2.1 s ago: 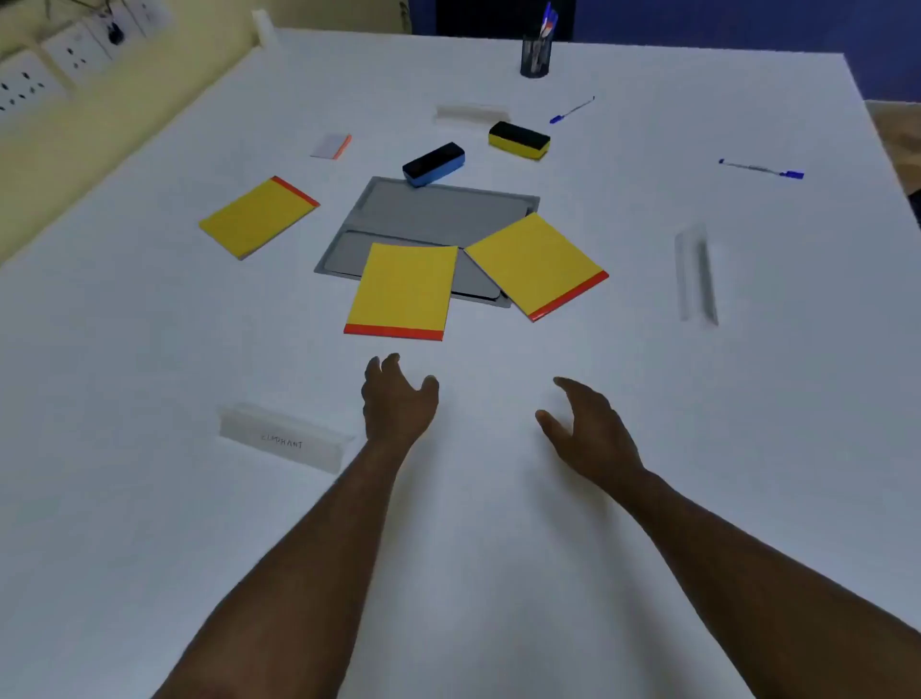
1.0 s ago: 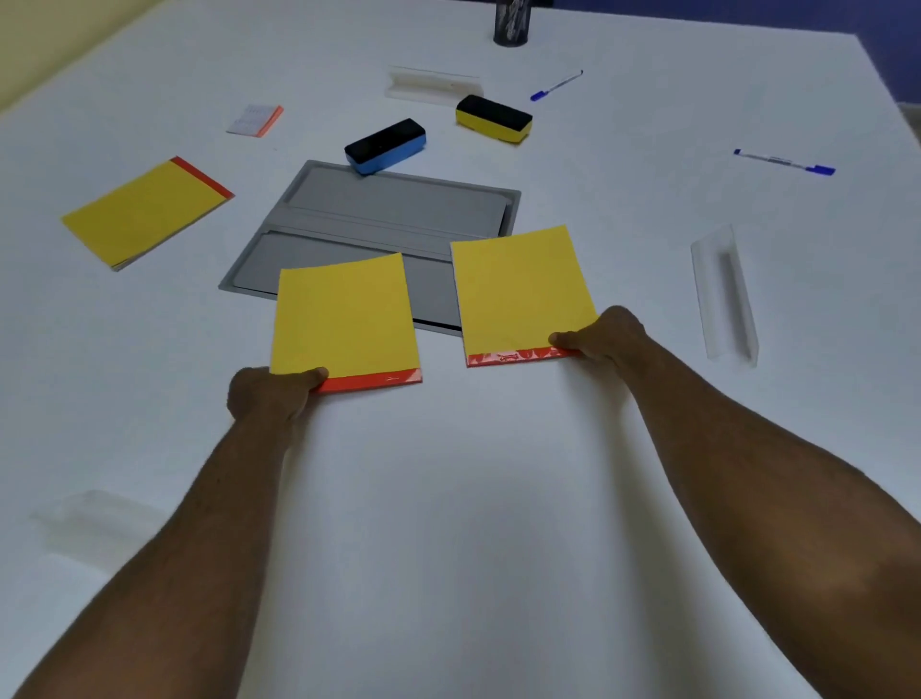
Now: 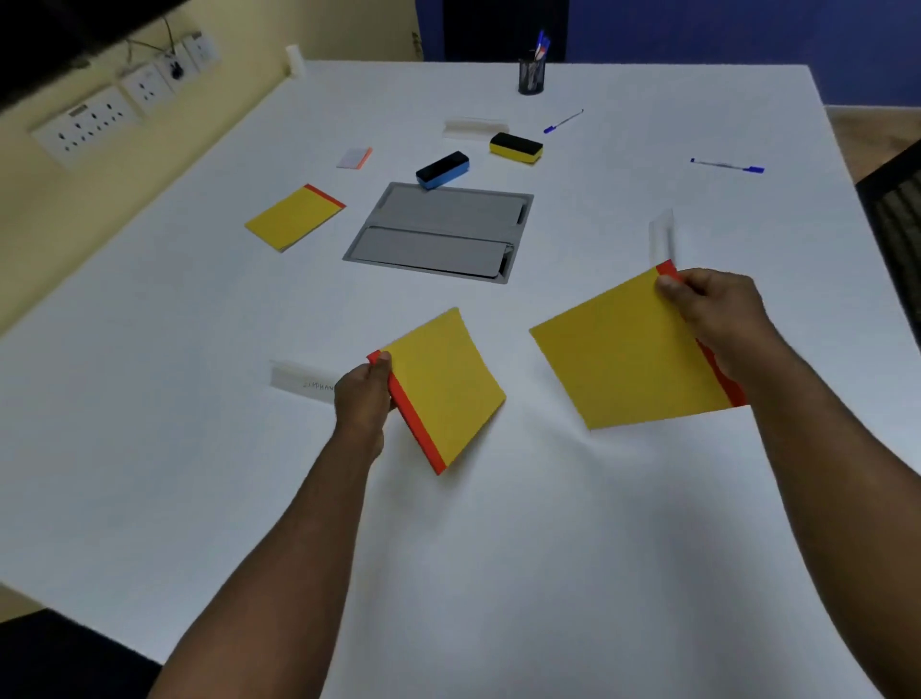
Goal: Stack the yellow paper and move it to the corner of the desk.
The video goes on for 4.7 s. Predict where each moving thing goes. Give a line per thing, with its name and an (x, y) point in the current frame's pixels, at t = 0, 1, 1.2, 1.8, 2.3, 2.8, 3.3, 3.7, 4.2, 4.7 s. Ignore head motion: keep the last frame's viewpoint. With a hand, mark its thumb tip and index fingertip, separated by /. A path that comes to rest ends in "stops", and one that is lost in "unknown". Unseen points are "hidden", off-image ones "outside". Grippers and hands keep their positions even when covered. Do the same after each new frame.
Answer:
yellow notepad with red binding: (443, 386) (392, 683) (202, 644) hidden outside outside outside outside outside outside
yellow notepad with red binding: (640, 353) (553, 673) outside outside outside outside outside outside outside outside
left hand: (386, 355)/(396, 372) (427, 510)/(399, 562) (157, 668)/(186, 644) unknown
right hand: (657, 278)/(650, 283) (466, 513)/(451, 492) (322, 480)/(314, 479) unknown

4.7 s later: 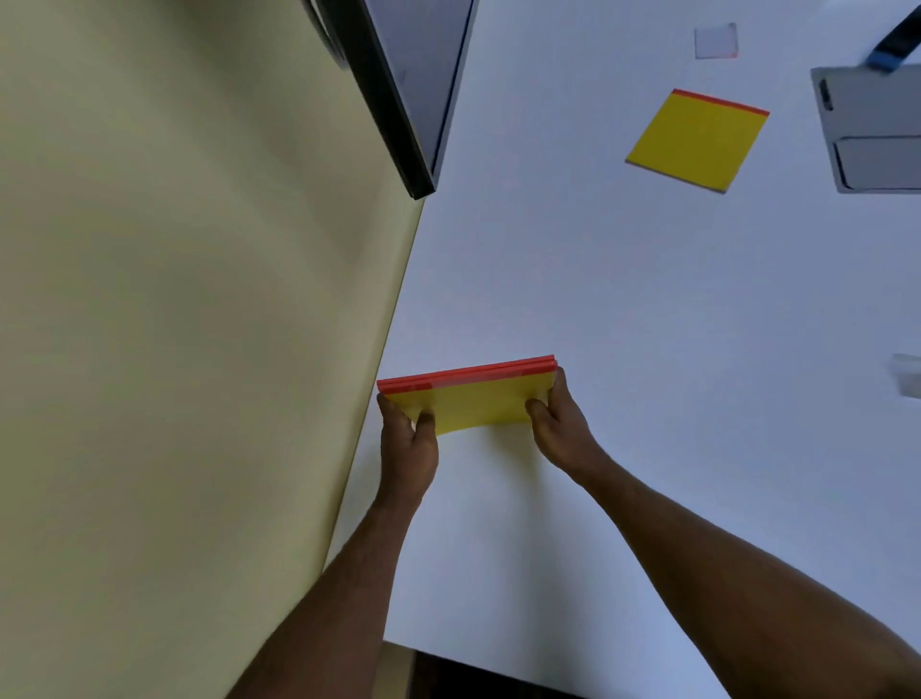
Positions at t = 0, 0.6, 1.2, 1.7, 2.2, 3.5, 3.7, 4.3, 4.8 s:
yellow notepad with red binding: (472, 401) (451, 432) (422, 414) stops
yellow notepad with red binding: (698, 140) (698, 140) (698, 140) (698, 140) (698, 140) (680, 232) (672, 297) (570, 416) (456, 423)
left hand: (425, 415)/(400, 376) (404, 410)/(399, 389) (446, 398)/(412, 365) (617, 294)/(596, 266) (673, 194)/(640, 173) (642, 247)/(638, 235) (620, 306)/(617, 294) (393, 528)/(361, 489) (409, 586)/(356, 518)
right hand: (539, 407)/(530, 380) (494, 432)/(502, 416) (504, 431)/(531, 394) (694, 315)/(695, 301) (760, 214)/(764, 203) (731, 250)/(742, 250) (722, 310)/(714, 308) (615, 433)/(617, 417) (489, 441)/(497, 425)

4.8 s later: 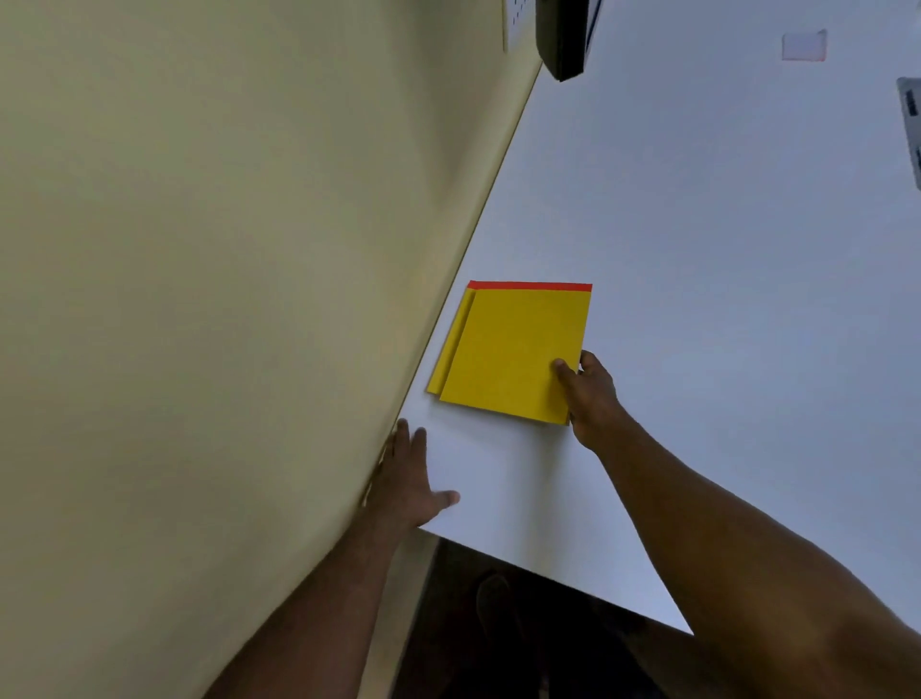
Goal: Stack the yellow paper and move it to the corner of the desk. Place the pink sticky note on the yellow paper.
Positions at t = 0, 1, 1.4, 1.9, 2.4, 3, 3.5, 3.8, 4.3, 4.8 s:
yellow notepad with red binding: (518, 352) (498, 349) stops
pink sticky note pad: (804, 46) (804, 46) (804, 46) (804, 46) (804, 46) (804, 46) (804, 46) (803, 46) (809, 48) (826, 148)
left hand: (459, 490)/(413, 423) (460, 490)/(416, 421) (475, 481)/(431, 420) (703, 350)/(663, 315) (744, 203)/(713, 181) (762, 158)/(735, 108) (770, 126)/(746, 80) (770, 126)/(748, 79) (771, 126)/(748, 91) (725, 211)/(723, 181)
right hand: (559, 359)/(564, 351) (493, 421)/(553, 356) (509, 421)/(570, 361) (711, 361)/(740, 344) (805, 221)/(828, 211) (776, 116)/(802, 97) (791, 58)/(809, 51) (804, 55)/(807, 58) (832, 60)/(831, 55) (852, 157)/(866, 149)

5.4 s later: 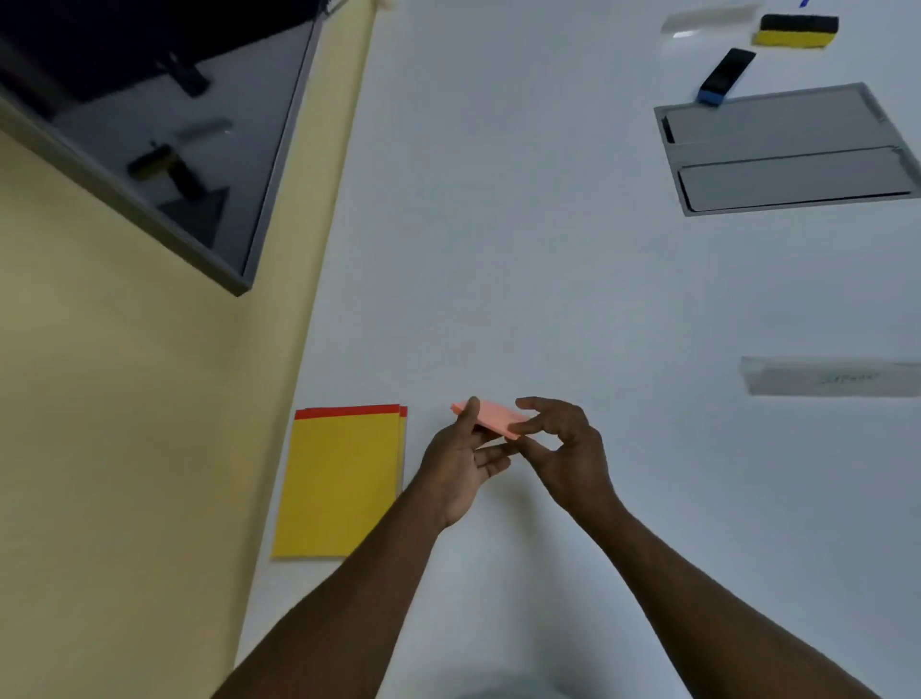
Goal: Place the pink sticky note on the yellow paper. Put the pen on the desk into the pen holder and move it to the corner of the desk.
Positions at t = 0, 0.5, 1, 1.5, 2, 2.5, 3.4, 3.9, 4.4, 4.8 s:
pink sticky note pad: (492, 418) (370, 486) (369, 464) (374, 454) (375, 449) (375, 449) (375, 449) hidden hidden hidden
left hand: (477, 405)/(495, 414) (367, 494)/(365, 476) (301, 467)/(291, 445) (304, 465)/(294, 436) (321, 469)/(297, 442) (497, 458)/(478, 413) outside unknown
right hand: (512, 442)/(516, 432) (405, 492)/(417, 469) (395, 456)/(407, 436) (408, 443)/(413, 428) (408, 450)/(409, 449) (533, 446)/(541, 424) outside unknown

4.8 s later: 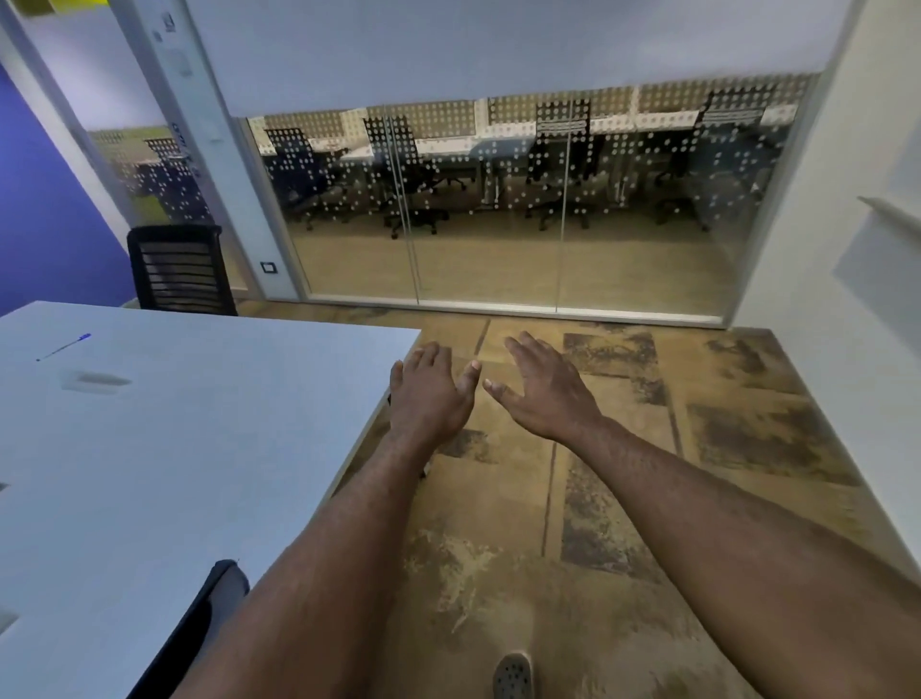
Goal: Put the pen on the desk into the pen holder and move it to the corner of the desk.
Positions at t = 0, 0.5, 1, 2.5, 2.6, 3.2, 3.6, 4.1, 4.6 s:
left hand: (473, 360)/(445, 345) (475, 268)/(458, 264) (450, 230)/(436, 232) (311, 201)/(299, 211) (302, 200)/(290, 210) (232, 206)/(218, 215) (185, 212)/(172, 222) (114, 225)/(100, 235) (20, 257)/(6, 269)
right hand: (489, 378)/(510, 335) (482, 281)/(497, 256) (461, 230)/(468, 216) (320, 195)/(311, 193) (311, 196)/(301, 194) (242, 204)/(230, 204) (195, 208)/(183, 210) (120, 212)/(104, 219) (30, 240)/(12, 244)

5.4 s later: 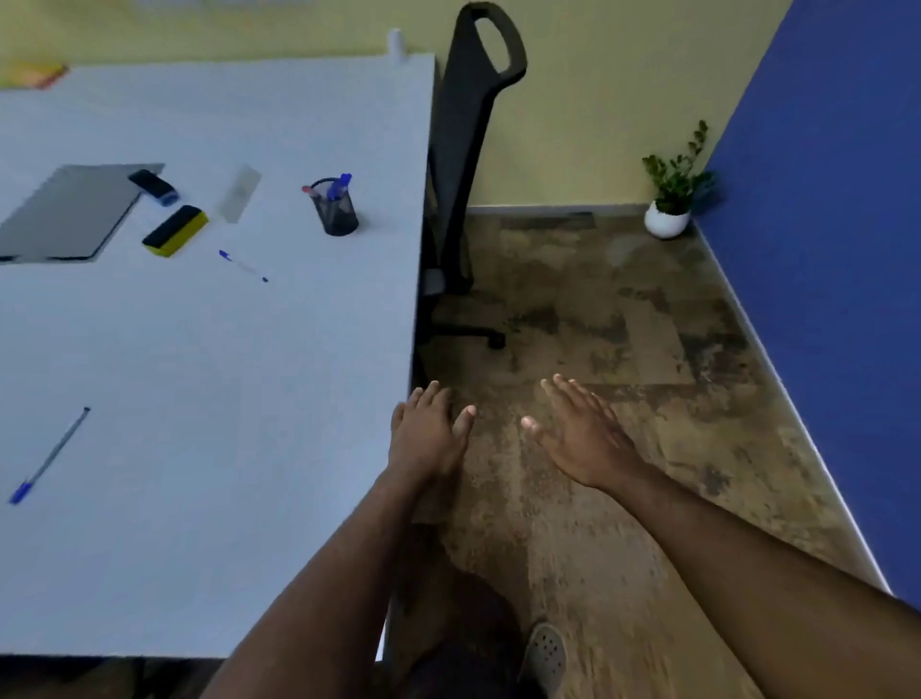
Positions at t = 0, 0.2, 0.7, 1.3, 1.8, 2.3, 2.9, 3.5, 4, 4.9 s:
pen with blue cap: (243, 265) (243, 265) (243, 265) (243, 265) (252, 265) (252, 277) (270, 208) (344, 170) (315, 174) (315, 174)
pen with blue cap: (50, 455) (50, 455) (50, 455) (50, 455) (50, 455) (64, 442) (217, 316) (276, 294) (291, 284) (339, 150)
left hand: (469, 406)/(448, 394) (420, 391)/(396, 384) (320, 322)/(296, 327) (196, 363)/(169, 384) (75, 414)/(108, 425) (71, 440)/(65, 445) (220, 320)/(222, 326) (276, 296)/(275, 302) (291, 286)/(290, 293) (316, 317)/(292, 316)
right hand: (530, 417)/(547, 377) (474, 382)/(483, 345) (355, 305)/(353, 284) (253, 283)/(253, 276) (245, 262)/(244, 251) (237, 272)/(240, 268) (269, 193)/(269, 182) (345, 153)/(338, 140) (299, 214)/(301, 212) (344, 138)/(339, 128)

